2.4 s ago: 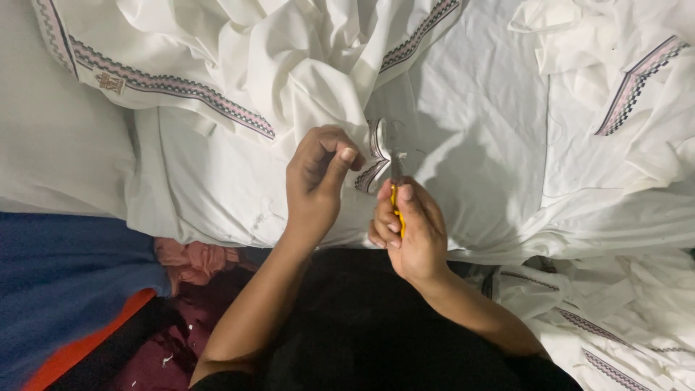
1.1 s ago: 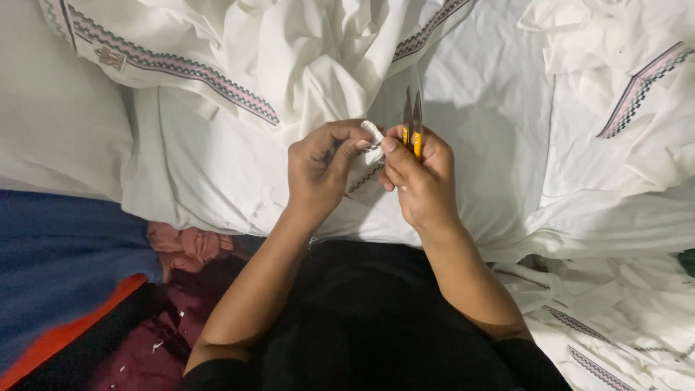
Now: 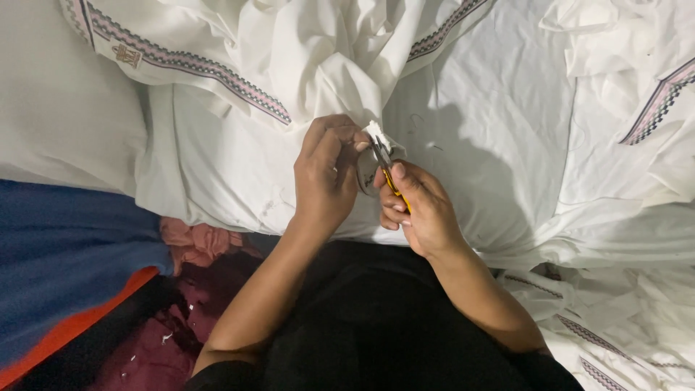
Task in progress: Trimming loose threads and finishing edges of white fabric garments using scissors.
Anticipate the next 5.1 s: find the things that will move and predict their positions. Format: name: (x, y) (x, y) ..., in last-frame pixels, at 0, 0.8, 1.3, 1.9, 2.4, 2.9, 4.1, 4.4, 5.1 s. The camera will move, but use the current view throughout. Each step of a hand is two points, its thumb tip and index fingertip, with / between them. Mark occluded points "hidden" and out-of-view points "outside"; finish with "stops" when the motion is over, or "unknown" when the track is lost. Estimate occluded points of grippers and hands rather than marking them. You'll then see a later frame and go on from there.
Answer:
yellow-handled thread snips: (388, 174) (433, 162) (420, 151) (432, 150) (395, 158) (408, 160) (407, 222) (408, 179) (402, 175)
white garment with pink checkered trim: (328, 71) (328, 79) (325, 86) (323, 83) (322, 86) (323, 85) (325, 82) (328, 82) (325, 77)
left hand: (361, 134)/(364, 140) (332, 160)/(336, 178) (378, 168)/(369, 149) (359, 159)/(354, 151) (361, 164)/(356, 156) (343, 156)/(347, 159) (329, 147)/(317, 131) (334, 150)/(339, 129) (336, 139)/(347, 142)
right hand: (399, 165)/(375, 179) (443, 161)/(415, 164) (392, 159)/(395, 167) (407, 153)/(403, 156) (374, 157)/(369, 167) (382, 149)/(387, 141) (381, 227)/(385, 237) (380, 168)/(382, 160) (380, 172)/(380, 184)

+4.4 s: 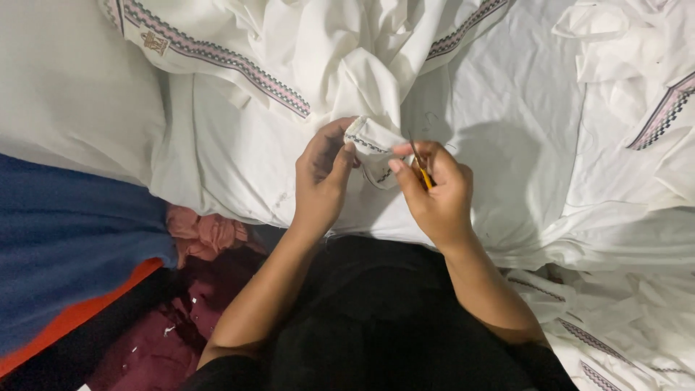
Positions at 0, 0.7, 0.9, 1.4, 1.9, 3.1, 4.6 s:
yellow-handled thread snips: (422, 172) (417, 167) (414, 155) (405, 153) (410, 162) (425, 154) (433, 146)
left hand: (351, 142)/(357, 122) (353, 131)/(363, 135) (361, 135)/(369, 135) (368, 141)/(376, 141) (359, 136)/(365, 136) (374, 143)/(374, 144) (365, 130)/(366, 119)
right hand: (395, 160)/(397, 153) (396, 164)/(395, 176) (394, 144)/(394, 141) (388, 140)/(386, 146) (406, 166)/(400, 152) (421, 160)/(416, 151) (407, 153)/(413, 147)

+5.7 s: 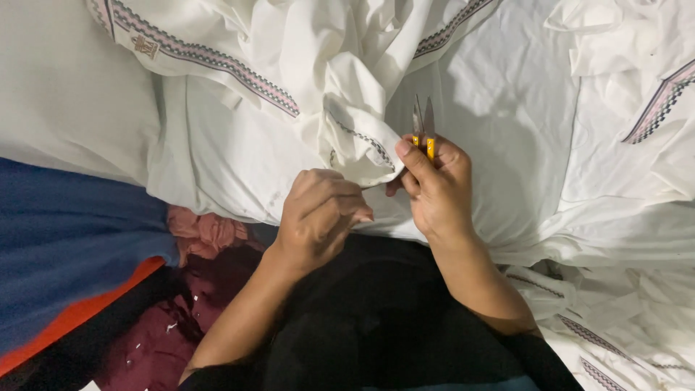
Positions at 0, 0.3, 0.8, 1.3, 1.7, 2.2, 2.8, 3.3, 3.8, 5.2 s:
yellow-handled thread snips: (424, 136) (422, 142) (420, 135) (440, 152) (392, 186) (385, 183) (417, 149) (441, 120) (424, 121) (420, 127)
left hand: (374, 212)/(368, 210) (371, 188)/(345, 166) (367, 162)/(358, 169) (360, 148)/(347, 147) (359, 143)/(344, 142) (357, 144)/(341, 145) (351, 171)/(313, 128) (356, 137)/(355, 123) (349, 129)/(341, 90) (339, 158)/(314, 109)
right hand: (402, 143)/(400, 145) (401, 149)/(402, 146) (397, 142)/(396, 142) (429, 162)/(420, 149) (404, 181)/(382, 191) (393, 172)/(373, 187) (380, 152)/(410, 129) (408, 121)/(427, 123) (389, 134)/(407, 131) (378, 145)/(398, 136)

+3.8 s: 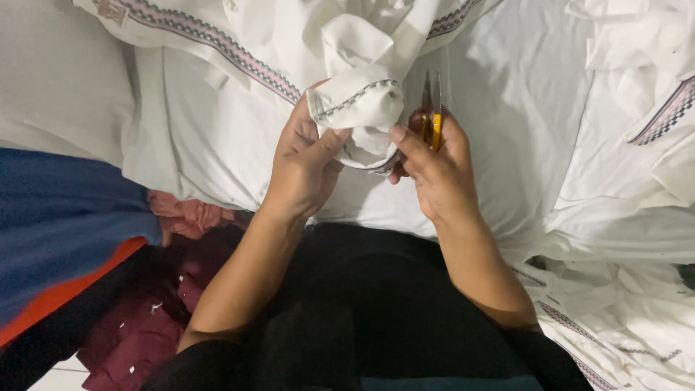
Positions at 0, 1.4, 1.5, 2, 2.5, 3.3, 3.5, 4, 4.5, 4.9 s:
yellow-handled thread snips: (432, 117) (429, 126) (429, 131) (409, 135) (423, 132) (536, 147) (508, 156) (410, 150) (421, 177) (414, 171)
white garment with pink checkered trim: (342, 56) (330, 64) (328, 64) (325, 62) (316, 61) (307, 59) (308, 58) (304, 64) (300, 65) (298, 63)
left hand: (351, 124)/(343, 78) (337, 152)/(311, 97) (331, 153)/(305, 100) (342, 152)/(312, 108) (318, 142)/(285, 85) (326, 137)/(290, 90) (319, 135)/(288, 89) (300, 135)/(252, 128) (351, 151)/(340, 150) (358, 162)/(349, 159)
right hand: (394, 131)/(412, 127) (381, 143)/(403, 134) (386, 147)/(407, 135) (369, 153)/(387, 136) (388, 151)/(405, 139) (476, 153)/(509, 149) (458, 153)/(481, 148) (371, 142)/(376, 137) (368, 176)/(382, 172) (388, 191)/(381, 168)

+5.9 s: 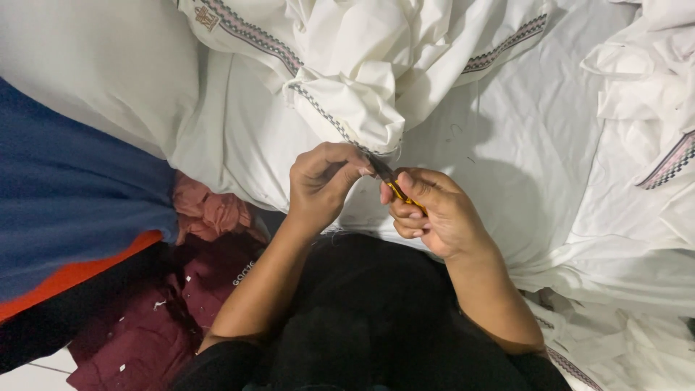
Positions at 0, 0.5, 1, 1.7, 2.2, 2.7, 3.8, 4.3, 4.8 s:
yellow-handled thread snips: (393, 185) (389, 182) (387, 186) (385, 190) (374, 191) (375, 185) (426, 170) (489, 162) (452, 155)
white garment with pink checkered trim: (353, 65) (350, 66) (345, 66) (346, 67) (344, 72) (347, 71) (379, 68) (385, 62) (383, 70)
left hand: (375, 165)/(369, 165) (362, 164)/(360, 166) (359, 166)/(357, 170) (355, 173)/(352, 173) (362, 188)/(358, 188) (352, 199)/(348, 195) (370, 145)/(369, 139) (354, 143)/(349, 145) (381, 194)/(373, 177)
right hand: (403, 173)/(388, 194) (398, 171)/(385, 192) (395, 179)/(382, 195) (394, 182)/(381, 199) (381, 178)/(369, 199) (384, 177)/(371, 196) (392, 165)/(410, 145) (475, 145)/(471, 141) (423, 168)/(427, 153)

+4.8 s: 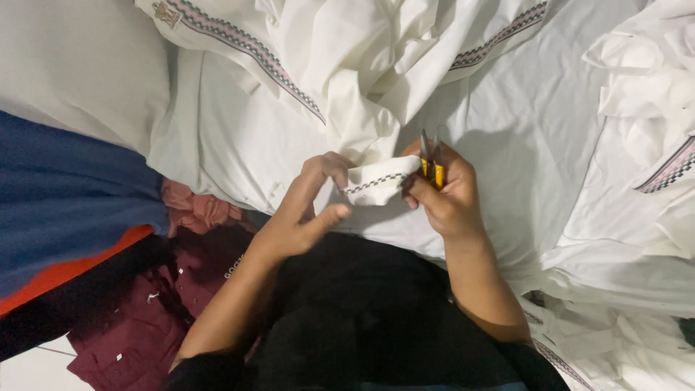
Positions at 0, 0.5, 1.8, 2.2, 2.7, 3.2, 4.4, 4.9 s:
yellow-handled thread snips: (432, 164) (444, 162) (462, 142) (461, 190) (438, 230) (423, 228) (456, 202) (419, 209)
white garment with pink checkered trim: (356, 74) (358, 81) (362, 83) (363, 70) (354, 81) (357, 95) stops
left hand: (351, 211)/(345, 190) (340, 198)/(331, 159) (327, 177)/(327, 154) (347, 177)/(332, 178) (319, 188)/(303, 170) (330, 197)/(321, 165) (330, 198)/(329, 160) (378, 199)/(378, 203)
right hand: (402, 177)/(407, 161) (416, 169)/(421, 155) (435, 151)/(443, 161) (441, 178)/(447, 181) (422, 213)/(422, 207) (390, 213)/(395, 200) (425, 200)/(421, 206) (392, 200)/(398, 203)

